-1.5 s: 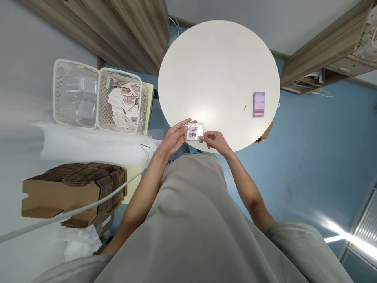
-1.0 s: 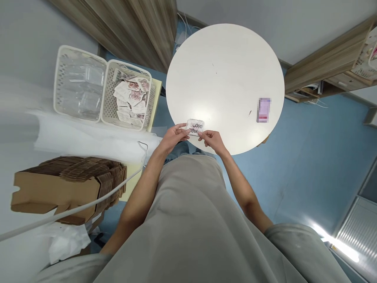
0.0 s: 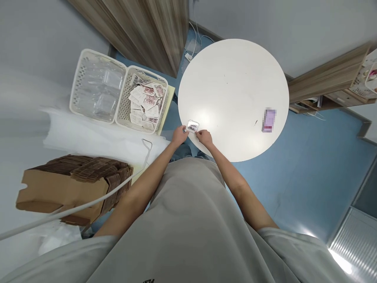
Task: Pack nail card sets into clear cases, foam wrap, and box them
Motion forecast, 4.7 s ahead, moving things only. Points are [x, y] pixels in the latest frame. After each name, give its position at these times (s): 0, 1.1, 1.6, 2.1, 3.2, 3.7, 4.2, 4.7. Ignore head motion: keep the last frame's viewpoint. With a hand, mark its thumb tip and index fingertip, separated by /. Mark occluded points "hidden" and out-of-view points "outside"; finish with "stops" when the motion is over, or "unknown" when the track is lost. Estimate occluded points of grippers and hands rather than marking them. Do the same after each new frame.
white foam wrap sheet: hidden hidden [102, 136] [92, 143] [96, 165] [180, 140] [219, 127] [219, 127]
left hand: [188, 132]/[187, 127] [152, 154]/[144, 151] [143, 152]/[135, 143] [136, 153]/[140, 148] [143, 176]/[142, 169] [185, 155]/[191, 153] [210, 137]/[215, 135] [211, 139]/[216, 134]
right hand: [196, 132]/[197, 138] [184, 146]/[182, 144] [160, 156]/[160, 153] [151, 158]/[151, 156] unknown

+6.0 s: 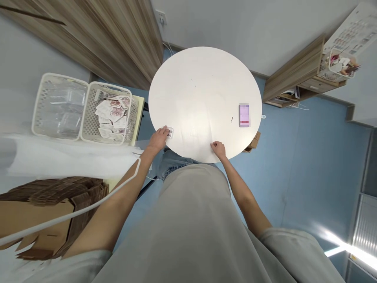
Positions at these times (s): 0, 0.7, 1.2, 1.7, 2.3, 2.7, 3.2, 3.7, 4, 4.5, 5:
clear plastic case with nail card: [168, 132] [193, 141] [193, 142] [192, 142] [191, 142] hidden hidden hidden hidden hidden hidden
white foam wrap sheet: [196, 130] [197, 132] [194, 129] [188, 127] [188, 128] [188, 126] [189, 129] [187, 128] [188, 128] [186, 125] [186, 122]
left hand: [166, 142]/[170, 130] [193, 147]/[194, 137] [194, 147]/[194, 137] [187, 143]/[187, 143] [185, 144]/[185, 144] [186, 145]/[193, 140] [194, 153]/[193, 141] [190, 149]/[192, 141] [190, 144]/[190, 140] [185, 137]/[184, 137] [187, 134]/[189, 128]
right hand: [212, 144]/[211, 146] [212, 145]/[212, 147] [198, 147]/[200, 150] [187, 150]/[187, 149] [197, 144]/[198, 145] [197, 143]/[197, 147] [196, 141]/[197, 144] [200, 143]/[193, 139] [198, 141]/[194, 138] [196, 135]/[196, 135] [194, 136]/[189, 132]

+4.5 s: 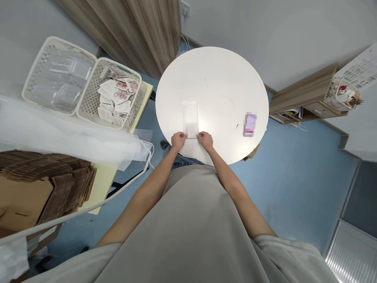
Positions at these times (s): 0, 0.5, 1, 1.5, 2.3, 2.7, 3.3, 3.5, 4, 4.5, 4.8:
white foam wrap sheet: [190, 123] [190, 120] [191, 133] [190, 128] [193, 139] [193, 137] [192, 132] [192, 134] [187, 133] [164, 118] [163, 119]
left hand: [187, 135]/[186, 135] [190, 132]/[193, 127] [191, 151]/[192, 140] [189, 136]/[186, 138] [189, 151]/[194, 140] [192, 145]/[193, 139] [192, 133]/[187, 130] [187, 134]/[181, 128] [182, 134]/[183, 130] [159, 121]/[159, 116] [156, 136]/[158, 132]
right hand: [198, 135]/[198, 135] [196, 136]/[191, 131] [196, 149]/[194, 141] [195, 132]/[197, 132] [196, 150]/[194, 141] [197, 144]/[195, 139] [196, 131]/[195, 129] [196, 135]/[198, 133] [188, 136]/[191, 138] [166, 122]/[170, 124] [170, 133]/[172, 136]

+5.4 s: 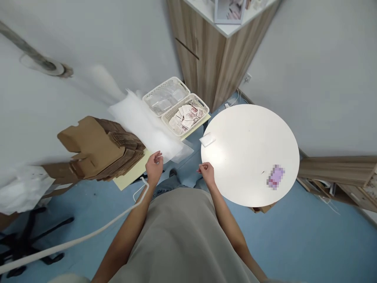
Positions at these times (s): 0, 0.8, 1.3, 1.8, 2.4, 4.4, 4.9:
small brown cardboard mailer box: hidden [113, 154] [110, 153] [27, 155] [161, 140] [233, 164] [235, 163]
left hand: [162, 156]/[161, 152] [118, 157]/[120, 157] [117, 161]/[125, 161] [44, 167]/[56, 153] [155, 164]/[172, 161] [216, 165]/[222, 160] [219, 161]/[223, 156]
right hand: [199, 164]/[201, 166] [128, 168]/[133, 168] [130, 166]/[132, 159] [121, 168]/[122, 163] [189, 158]/[191, 165] [222, 180]/[239, 165] [226, 176]/[239, 164]

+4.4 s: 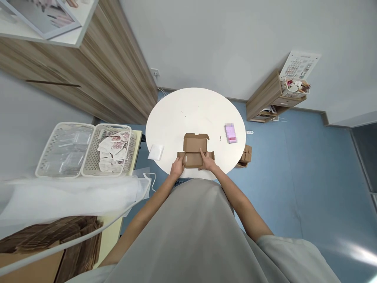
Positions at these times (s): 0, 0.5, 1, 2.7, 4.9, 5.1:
white foam wrap sheet: [156, 153] [156, 153] [156, 153] [156, 153] [198, 164] [199, 162]
left hand: [183, 165]/[185, 157] [181, 160]/[182, 153] [188, 161]/[185, 159] [186, 160]/[187, 159] [194, 163]/[191, 156] [193, 159]/[189, 155]
right hand: [197, 171]/[200, 149] [197, 166]/[200, 148] [198, 166]/[200, 148] [206, 159]/[207, 162] [201, 161]/[202, 161] [201, 159]/[202, 159]

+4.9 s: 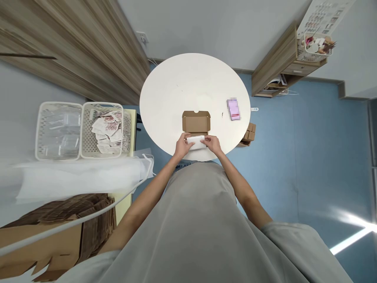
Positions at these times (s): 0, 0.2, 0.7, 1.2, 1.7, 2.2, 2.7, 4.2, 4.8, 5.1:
white foam wrap sheet: [197, 142] [197, 140] [199, 139] [197, 133] [197, 133] hidden hidden hidden hidden hidden
small brown cardboard mailer box: [196, 129] [196, 129] [196, 129] [196, 130] [197, 128] [197, 135] [198, 138] [202, 143] [203, 147] [207, 161]
left hand: [193, 142]/[190, 135] [193, 139]/[188, 134] [193, 139]/[192, 134] [183, 125]/[176, 120] [186, 122]/[185, 117] [186, 142]/[188, 134] [188, 149]/[190, 141] [191, 146]/[190, 142] [194, 151]/[192, 144] [199, 160]/[199, 159]
right hand: [200, 139]/[202, 140] [201, 138]/[202, 138] [202, 138]/[202, 140] [207, 123]/[209, 123] [206, 119]/[207, 117] [210, 142]/[207, 139] [210, 149]/[209, 144] [214, 142]/[212, 141] [213, 145]/[213, 142] [220, 160]/[219, 160]

